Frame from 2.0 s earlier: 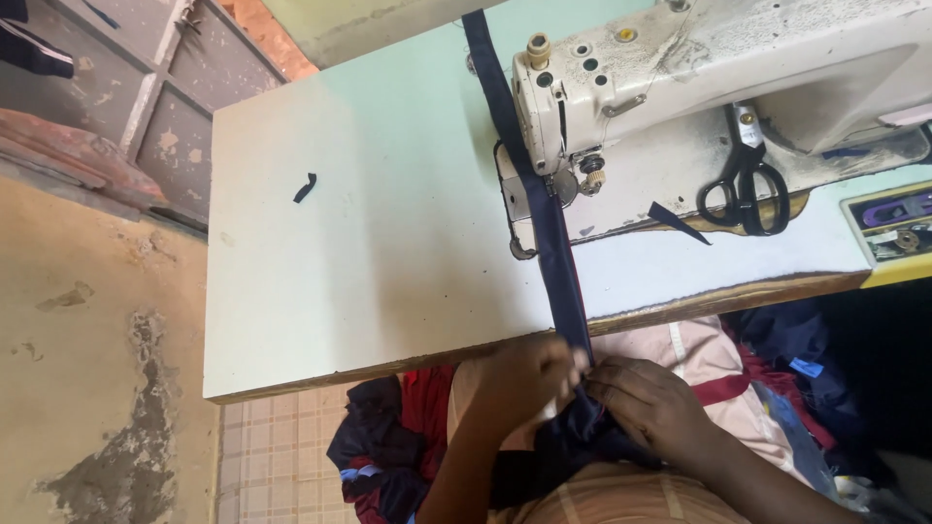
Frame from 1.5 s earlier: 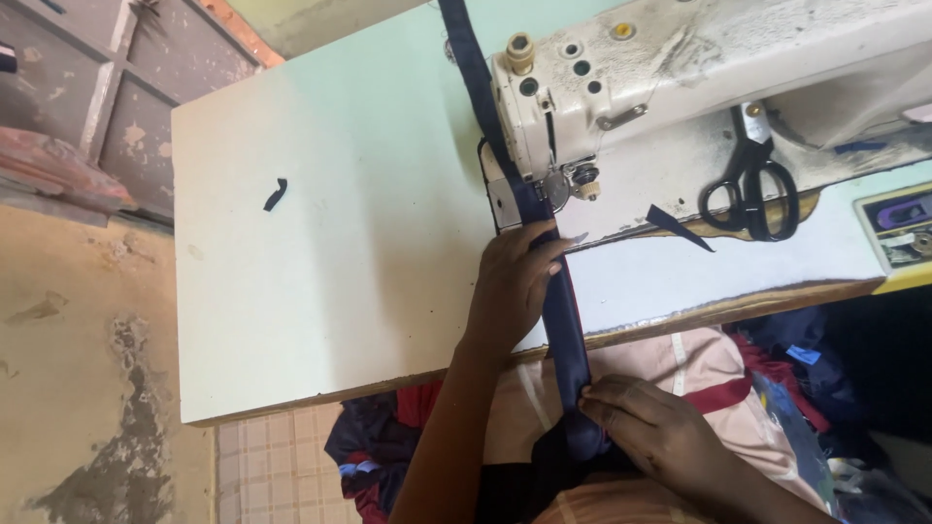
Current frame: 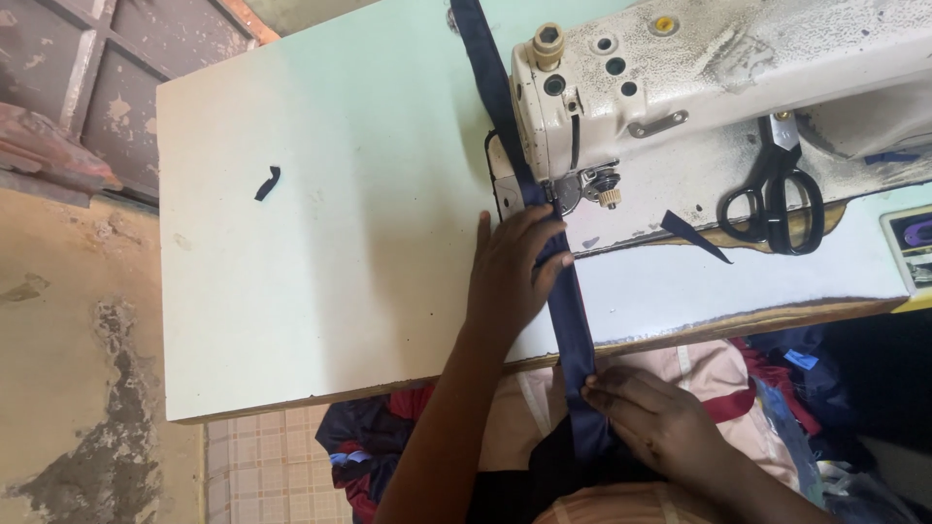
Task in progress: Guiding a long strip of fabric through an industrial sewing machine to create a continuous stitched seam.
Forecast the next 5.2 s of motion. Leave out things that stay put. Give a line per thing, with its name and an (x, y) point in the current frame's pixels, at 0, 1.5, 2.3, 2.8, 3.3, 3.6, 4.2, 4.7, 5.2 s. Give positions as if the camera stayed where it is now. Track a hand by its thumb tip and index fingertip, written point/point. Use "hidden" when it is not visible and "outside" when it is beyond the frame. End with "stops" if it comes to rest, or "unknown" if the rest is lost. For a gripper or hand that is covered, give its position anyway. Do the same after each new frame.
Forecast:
long navy fabric strip: (564, 291) (559, 280) (553, 286) (577, 401) (645, 404) (562, 346) (576, 339) (571, 333) (564, 331)
left hand: (565, 259)/(559, 232) (565, 242)/(548, 211) (528, 275)/(520, 237) outside outside (611, 460)/(596, 459) (613, 469)/(616, 461) (614, 468)/(615, 465) (561, 314)/(533, 265)
right hand: (604, 414)/(585, 394) (583, 339)/(565, 323) (642, 354)/(633, 348) (660, 413)/(645, 373) (671, 278)/(677, 277) (591, 492)/(613, 490) (643, 499)/(612, 482) (627, 485)/(606, 460) (625, 492)/(598, 468)

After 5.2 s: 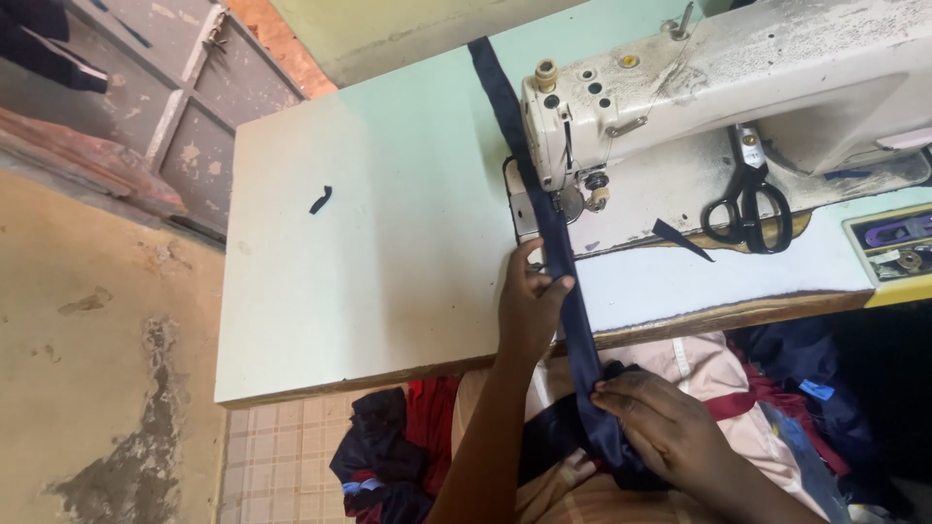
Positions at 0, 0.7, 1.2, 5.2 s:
long navy fabric strip: (566, 291) (567, 286) (575, 295) (540, 219)
left hand: (565, 281)/(542, 245) (589, 325)/(575, 285) (564, 253)/(554, 223) unknown
right hand: (618, 419)/(595, 400) (610, 405)/(591, 393) (594, 330)/(577, 316) unknown

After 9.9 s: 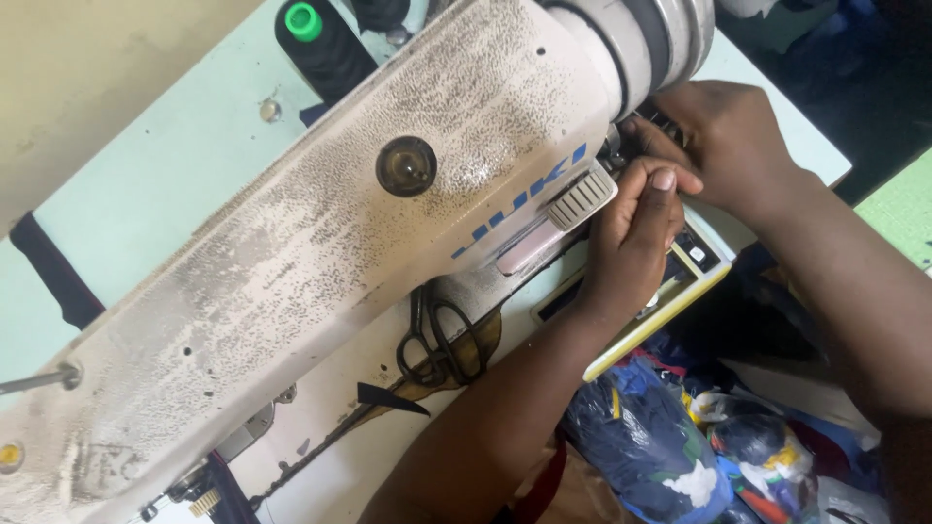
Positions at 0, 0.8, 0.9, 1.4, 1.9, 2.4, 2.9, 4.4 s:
small metal bobbin with thread: hidden hidden hidden hidden (661, 126) outside hidden hidden
left hand: (670, 177)/(696, 194) (774, 257)/(799, 274) (763, 245)/(792, 262) (693, 220)/(720, 219) unknown
right hand: (632, 127)/(664, 130) (681, 118)/(666, 95) (677, 115)/(661, 90) (677, 93)/(693, 91) (666, 123)/(675, 111) outside outside outside

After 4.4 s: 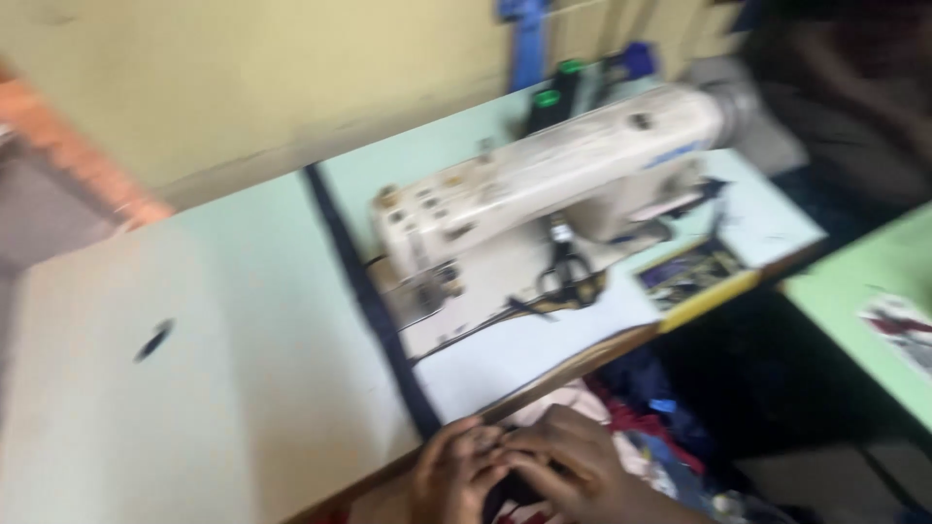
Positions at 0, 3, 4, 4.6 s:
long navy fabric strip: (373, 306) (373, 306) (435, 355) (444, 360)
left hand: (493, 451)/(483, 425) (361, 497)/(366, 510) (436, 326)/(399, 270) (432, 315)/(409, 275)
right hand: (516, 464)/(505, 446) (434, 351)/(433, 337) (447, 285)/(460, 295) (487, 282)/(484, 266)

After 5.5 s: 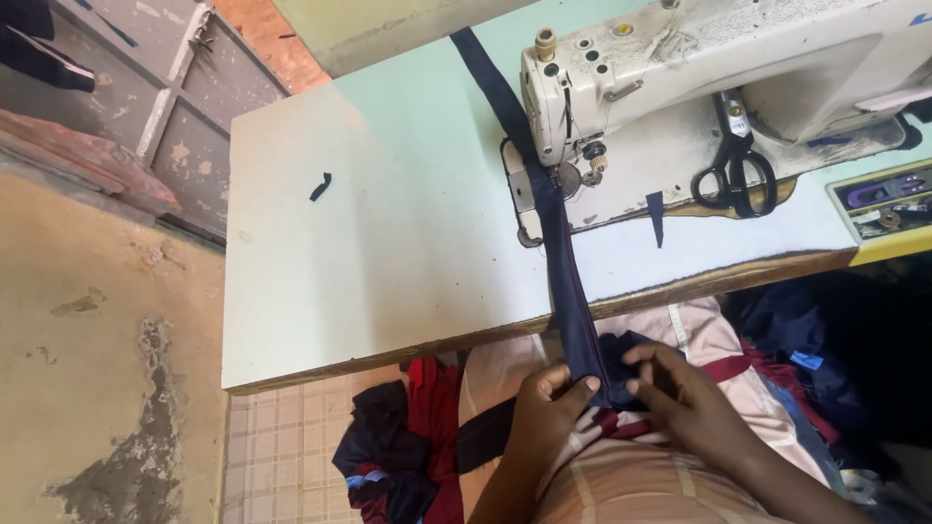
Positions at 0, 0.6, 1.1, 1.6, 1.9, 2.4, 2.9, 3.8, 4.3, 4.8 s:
long navy fabric strip: (562, 269) (568, 253) (568, 257) (570, 256) (569, 252) (563, 240) (565, 249) (574, 270) (572, 254) (568, 251)
left hand: (598, 379)/(585, 397) (560, 244)/(545, 236) (553, 246)/(559, 227) (585, 266)/(572, 229) (569, 222)/(557, 190) (542, 157)/(532, 128) (615, 315)/(582, 338) (613, 376)/(614, 377) (567, 234)/(543, 204) (579, 271)/(579, 251)
right hand: (631, 382)/(623, 361) (604, 362)/(593, 348) (616, 374)/(604, 363) (608, 351)/(592, 341) (594, 304)/(582, 293) (566, 216)/(557, 210) (616, 334)/(618, 336) (630, 375)/(609, 354) (619, 361)/(605, 344) (610, 361)/(599, 354)

